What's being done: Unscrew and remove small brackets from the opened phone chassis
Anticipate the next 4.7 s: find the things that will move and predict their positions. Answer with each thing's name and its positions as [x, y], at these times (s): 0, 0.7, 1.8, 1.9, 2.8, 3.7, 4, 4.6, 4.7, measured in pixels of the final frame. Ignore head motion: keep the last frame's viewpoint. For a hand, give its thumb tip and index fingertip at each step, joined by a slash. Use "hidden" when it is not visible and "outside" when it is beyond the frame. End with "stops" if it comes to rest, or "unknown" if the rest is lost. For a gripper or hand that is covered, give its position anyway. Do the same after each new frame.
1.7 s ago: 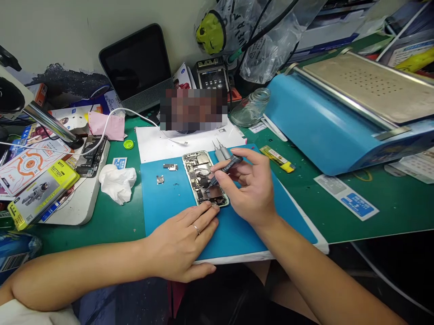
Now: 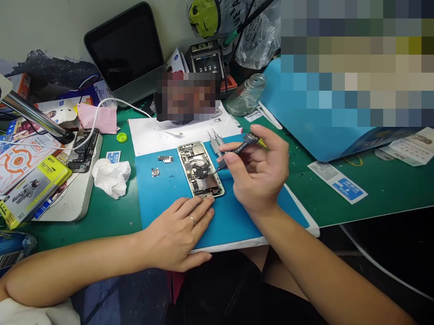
dark gray precision screwdriver: [235, 153] [217, 165] [228, 177] [226, 176] [218, 183] stops
right hand: [226, 156]/[248, 129] [208, 172]/[218, 150] [218, 184]/[228, 166] [216, 185]/[228, 165] [210, 189]/[222, 176] [213, 184]/[220, 171] [213, 187]/[221, 176] [213, 184]/[220, 175] [217, 184]/[221, 172]

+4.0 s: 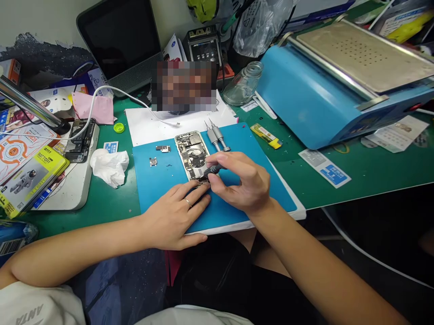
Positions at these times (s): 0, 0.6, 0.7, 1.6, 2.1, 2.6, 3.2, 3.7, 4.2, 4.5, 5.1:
dark gray precision screwdriver: [213, 168] [215, 167] [215, 167] [216, 167] [214, 167] [215, 167] [213, 168] [215, 166] [218, 163] [221, 161] [222, 163]
right hand: [208, 174]/[216, 160] [208, 171]/[215, 160] [212, 171]/[216, 156] [209, 172]/[216, 156] [207, 171]/[216, 157] [213, 170]/[214, 156] [207, 172]/[215, 156] [207, 171]/[218, 152] [211, 169]/[223, 147] [212, 167]/[229, 145] [211, 171]/[231, 148]

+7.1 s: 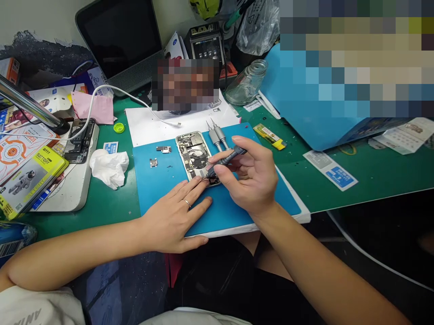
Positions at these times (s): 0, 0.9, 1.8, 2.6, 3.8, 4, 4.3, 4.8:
dark gray precision screwdriver: [226, 160] [237, 153] [232, 154] [208, 168] [199, 173] [202, 169] stops
left hand: [209, 242]/[212, 199] [203, 245]/[198, 195] stops
right hand: [215, 167]/[234, 138] [226, 158]/[245, 129] [222, 160]/[241, 131] [201, 176]/[213, 153] [196, 179]/[200, 162] [202, 172]/[201, 158] [197, 175]/[200, 161] [202, 172]/[199, 158]

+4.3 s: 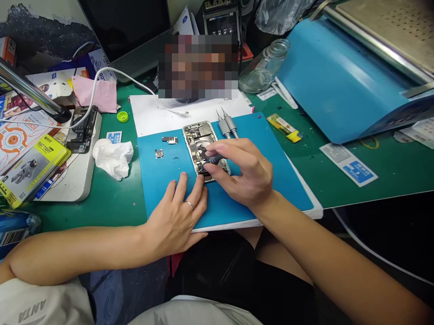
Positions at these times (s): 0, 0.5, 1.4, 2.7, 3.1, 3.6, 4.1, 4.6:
dark gray precision screwdriver: [213, 160] [214, 158] [209, 164] [221, 157] [229, 150] [229, 151] [240, 148] [245, 142]
left hand: [208, 232]/[206, 189] [208, 232]/[206, 188] [208, 232]/[207, 189] [208, 231]/[206, 188] [206, 232]/[206, 189] [221, 242]/[209, 182] [219, 236]/[214, 188] [220, 230]/[215, 198]
right hand: [206, 166]/[213, 150] [212, 163]/[212, 146] [204, 171]/[214, 151] [211, 165]/[232, 143] [222, 159]/[247, 128] [221, 158]/[240, 127] [231, 152]/[253, 121] [236, 143]/[257, 113]

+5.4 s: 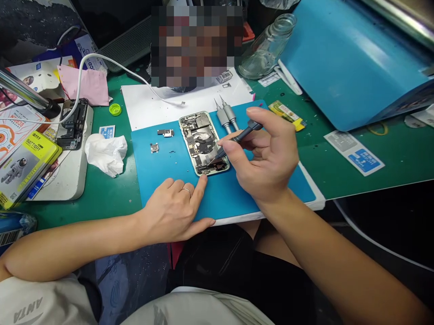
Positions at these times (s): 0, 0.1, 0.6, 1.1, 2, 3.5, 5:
dark gray precision screwdriver: [236, 141] [233, 142] [234, 139] [232, 146] [223, 156] [233, 156] [230, 149]
left hand: [215, 222]/[203, 178] [215, 222]/[203, 178] [215, 221]/[205, 177] [215, 221]/[204, 178] [215, 221]/[204, 178] [215, 222]/[205, 177] [196, 178]/[193, 178]
right hand: [225, 147]/[249, 113] [223, 147]/[249, 112] [222, 146]/[241, 114] [217, 154]/[238, 127] [231, 162]/[234, 144] [216, 165]/[242, 145] [215, 160]/[242, 122]

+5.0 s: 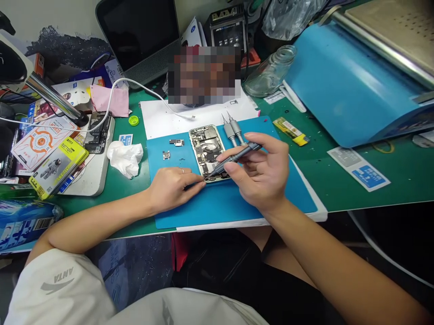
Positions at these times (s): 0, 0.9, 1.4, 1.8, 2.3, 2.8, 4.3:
left hand: [204, 182]/[202, 182] [204, 183]/[200, 183] [205, 184]/[200, 183] [204, 182]/[202, 182] [205, 183]/[201, 184] [205, 184]/[202, 182] [209, 198]/[208, 178]
right hand: [222, 166]/[244, 137] [219, 170]/[243, 139] [219, 170]/[241, 141] [222, 168]/[246, 139] [221, 169]/[242, 139] [220, 171]/[243, 140] [216, 169]/[237, 148]

